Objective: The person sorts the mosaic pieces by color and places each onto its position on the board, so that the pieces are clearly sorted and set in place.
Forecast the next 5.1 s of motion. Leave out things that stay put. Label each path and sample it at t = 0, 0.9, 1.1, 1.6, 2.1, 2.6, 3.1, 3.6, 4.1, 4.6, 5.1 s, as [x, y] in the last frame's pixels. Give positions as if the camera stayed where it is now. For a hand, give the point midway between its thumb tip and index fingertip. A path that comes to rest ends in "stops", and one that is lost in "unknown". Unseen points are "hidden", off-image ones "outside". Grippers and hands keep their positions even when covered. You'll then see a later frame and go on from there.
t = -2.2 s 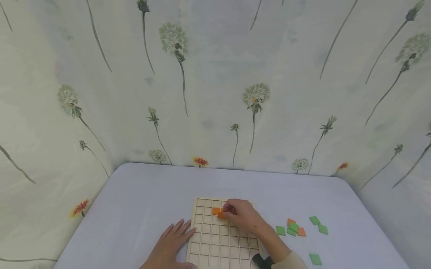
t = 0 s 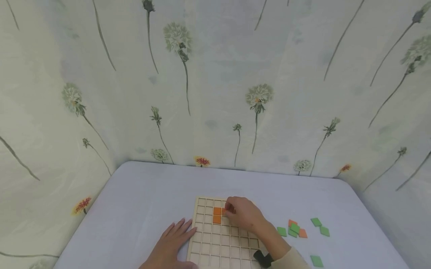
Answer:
orange square tile: [292, 223] hidden hidden hidden [293, 222] [293, 222] [293, 222] [292, 223] [291, 221] [284, 214] [270, 210]
right hand: [233, 210] [265, 208] [274, 209] [290, 211] [295, 216] [297, 221] [297, 220] [299, 219] [299, 217] [293, 211] [279, 207]

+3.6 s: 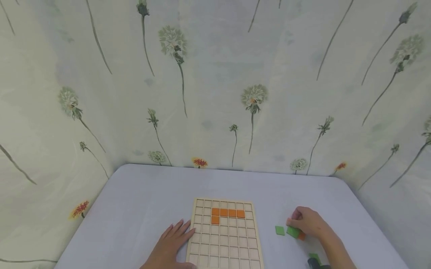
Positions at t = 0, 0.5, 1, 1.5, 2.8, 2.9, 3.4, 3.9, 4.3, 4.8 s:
orange square tile: [290, 221] [288, 220] [281, 213] [268, 209] [233, 209] [231, 211] [224, 218] [223, 220] stops
right hand: [296, 217] [297, 215] [290, 209] [277, 206] [242, 206] [241, 207] [235, 212] [233, 214] [236, 210] [229, 216]

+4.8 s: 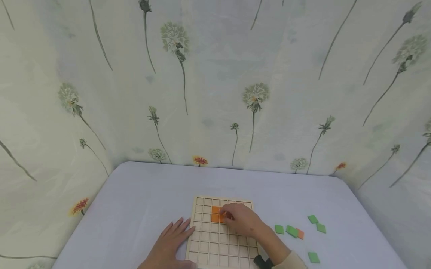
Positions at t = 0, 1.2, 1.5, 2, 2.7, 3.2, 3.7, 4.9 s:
orange square tile: [301, 235] [301, 235] hidden hidden hidden hidden hidden [284, 217]
right hand: [229, 215] [245, 214] [261, 214] [282, 214] [300, 226] [302, 229] [305, 230] [292, 213]

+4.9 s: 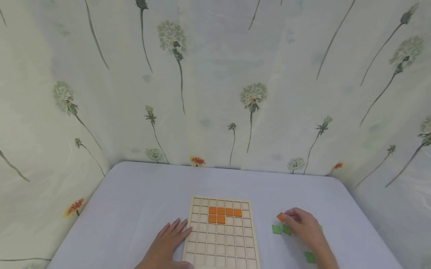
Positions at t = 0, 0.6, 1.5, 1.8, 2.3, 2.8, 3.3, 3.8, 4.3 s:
orange square tile: [281, 217] [242, 213] [230, 215] [229, 219] [229, 218] [239, 216] stops
right hand: [289, 213] [252, 210] [238, 212] [238, 213] [238, 214] [245, 213] [272, 214] [302, 228] [317, 253]

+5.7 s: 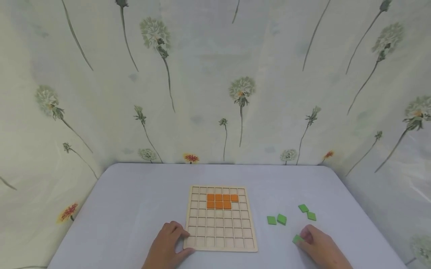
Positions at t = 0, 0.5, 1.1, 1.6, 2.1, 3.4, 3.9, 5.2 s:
green square tile: [297, 240] [284, 232] [260, 216] [236, 210] [216, 213] [213, 220] stops
right hand: [304, 237] [292, 227] [269, 212] [246, 205] [226, 209] [223, 211] [231, 208] [282, 207]

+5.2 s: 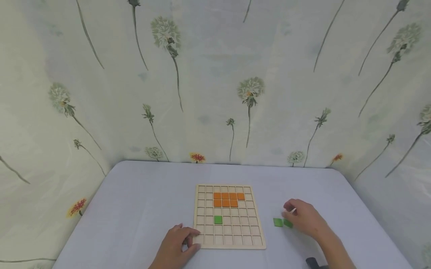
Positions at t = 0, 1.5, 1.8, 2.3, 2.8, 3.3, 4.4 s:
green square tile: [288, 223] [288, 220] [288, 218] [280, 214] [258, 214] [239, 215] [226, 218]
right hand: [289, 209] [296, 218] [296, 217] [288, 213] [266, 213] [249, 213] [237, 216]

